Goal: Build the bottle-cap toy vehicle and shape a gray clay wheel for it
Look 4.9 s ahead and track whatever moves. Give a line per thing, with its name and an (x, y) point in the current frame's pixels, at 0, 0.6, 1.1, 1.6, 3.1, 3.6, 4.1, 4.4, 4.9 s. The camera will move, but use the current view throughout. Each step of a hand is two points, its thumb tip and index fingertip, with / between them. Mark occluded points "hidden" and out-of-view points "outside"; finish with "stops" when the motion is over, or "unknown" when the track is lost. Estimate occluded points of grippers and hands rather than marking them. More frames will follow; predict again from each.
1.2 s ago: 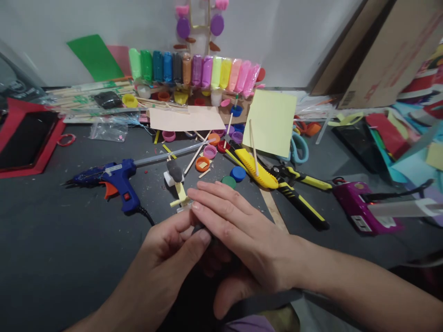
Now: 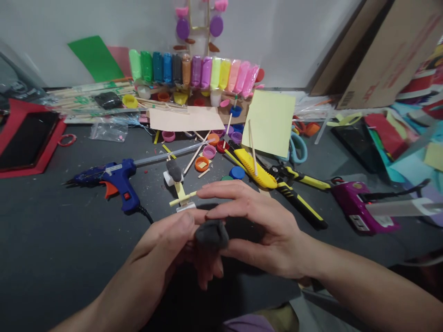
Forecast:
dark gray clay wheel: (211, 235) (215, 232) (221, 238) (223, 240) (222, 243) (224, 237) (221, 237) (217, 231) (214, 227)
left hand: (199, 213)/(224, 244) (220, 241)/(232, 222) (215, 249)/(231, 228) (194, 247)/(215, 225) (204, 243)/(218, 207) (222, 264)/(226, 213) (216, 252)/(233, 223) (217, 238)/(226, 214) (216, 234)/(222, 208)
right hand: (218, 252)/(206, 221) (224, 248)/(211, 214) (219, 239)/(218, 226) (224, 240)/(215, 236) (223, 245)/(214, 249) (219, 234)/(213, 234) (218, 237)/(208, 220) (236, 243)/(226, 221) (227, 227)/(226, 205)

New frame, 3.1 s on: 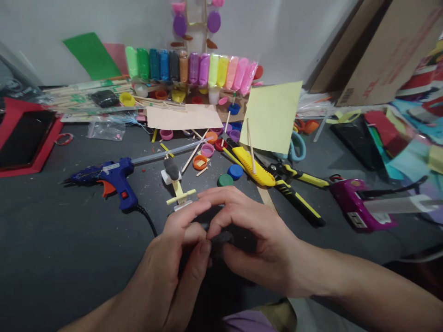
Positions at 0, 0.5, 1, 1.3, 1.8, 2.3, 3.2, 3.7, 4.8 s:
dark gray clay wheel: (218, 241) (221, 235) (217, 234) (213, 228) (210, 224) (210, 224) (206, 220) (206, 219) (202, 219)
left hand: (201, 240)/(214, 204) (219, 261)/(222, 210) (213, 249)/(229, 220) (213, 235)/(222, 211) (212, 232)/(219, 206) (206, 241)/(211, 199) (209, 230)/(216, 200) (208, 224)/(212, 202) (197, 207)/(211, 193)
right hand: (220, 243)/(210, 246) (215, 232)/(209, 231) (214, 235)/(205, 217) (232, 240)/(222, 218) (223, 224)/(221, 202) (224, 219)/(215, 201) (226, 220)/(215, 203) (222, 221)/(210, 200) (217, 223)/(202, 216)

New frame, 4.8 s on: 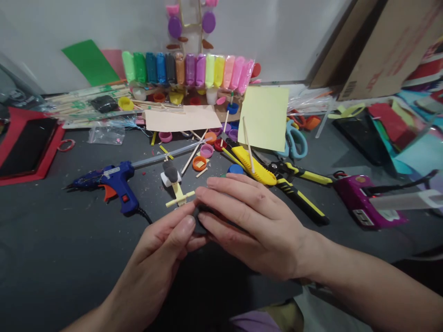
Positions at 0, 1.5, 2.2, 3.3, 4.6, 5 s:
left hand: (195, 210)/(210, 194) (198, 213)/(211, 205) (197, 212)/(221, 220) (203, 219)/(225, 207) (184, 211)/(217, 202) (180, 202)/(222, 196)
right hand: (216, 225)/(201, 218) (216, 229)/(208, 228) (214, 225)/(200, 205) (216, 235)/(209, 229) (208, 245)/(207, 226) (207, 234)/(205, 219)

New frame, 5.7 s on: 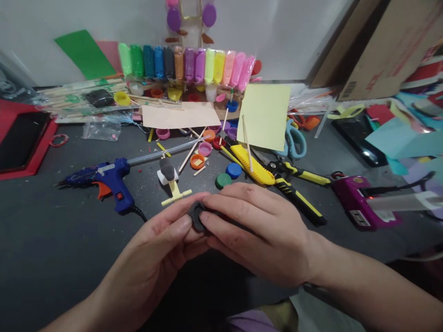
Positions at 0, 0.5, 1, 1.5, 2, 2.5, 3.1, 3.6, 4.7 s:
dark gray clay wheel: (197, 218) (197, 219) (205, 227) (208, 230) (208, 231) (209, 227) (208, 224) (209, 230) (199, 213)
left hand: (197, 211)/(214, 193) (199, 211)/(219, 191) (197, 215)/(212, 201) (203, 224)/(217, 210) (201, 220)/(216, 207) (202, 224)/(214, 204) (205, 218)/(217, 206) (205, 219)/(225, 240) (198, 212)/(210, 190)
right hand: (210, 226)/(203, 219) (203, 229)/(200, 215) (215, 223)/(209, 209) (221, 211)/(208, 220) (213, 222)/(209, 214) (214, 211)/(210, 211) (216, 211)/(211, 209) (215, 222)/(208, 215) (208, 233)/(204, 223)

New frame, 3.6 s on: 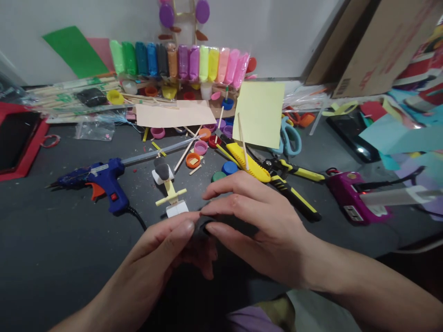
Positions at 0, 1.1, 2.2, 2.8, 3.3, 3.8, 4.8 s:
dark gray clay wheel: (203, 229) (193, 212) (196, 220) (198, 222) (198, 223) (203, 226) (204, 222)
left hand: (199, 218)/(219, 239) (192, 211)/(204, 189) (191, 214)/(212, 195) (196, 216)/(217, 203) (186, 212)/(220, 213) (202, 231)/(223, 206) (195, 215)/(211, 199)
right hand: (209, 220)/(202, 214) (202, 232)/(198, 222) (203, 231)/(200, 232) (198, 235)/(201, 233) (202, 234)/(200, 231) (211, 241)/(203, 228) (217, 222)/(209, 216)

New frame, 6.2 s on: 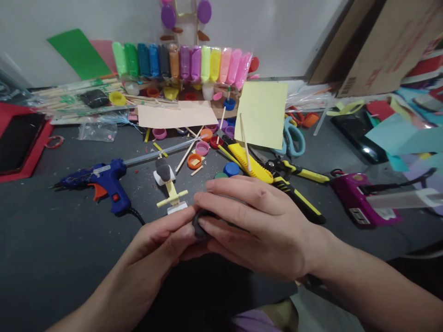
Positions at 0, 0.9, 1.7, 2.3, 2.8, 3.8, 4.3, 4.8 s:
dark gray clay wheel: (201, 224) (200, 222) (201, 226) (197, 225) (196, 222) (202, 238) (205, 231) (204, 234)
left hand: (203, 218)/(217, 205) (199, 219)/(208, 201) (197, 223)/(207, 208) (197, 218)/(213, 195) (198, 219)/(213, 200) (216, 242)/(224, 205) (202, 234)/(210, 206) (200, 229)/(219, 222)
right hand: (208, 230)/(203, 224) (210, 223)/(203, 219) (205, 231)/(201, 227) (211, 234)/(202, 224) (206, 237)/(197, 205) (208, 232)/(204, 230) stops

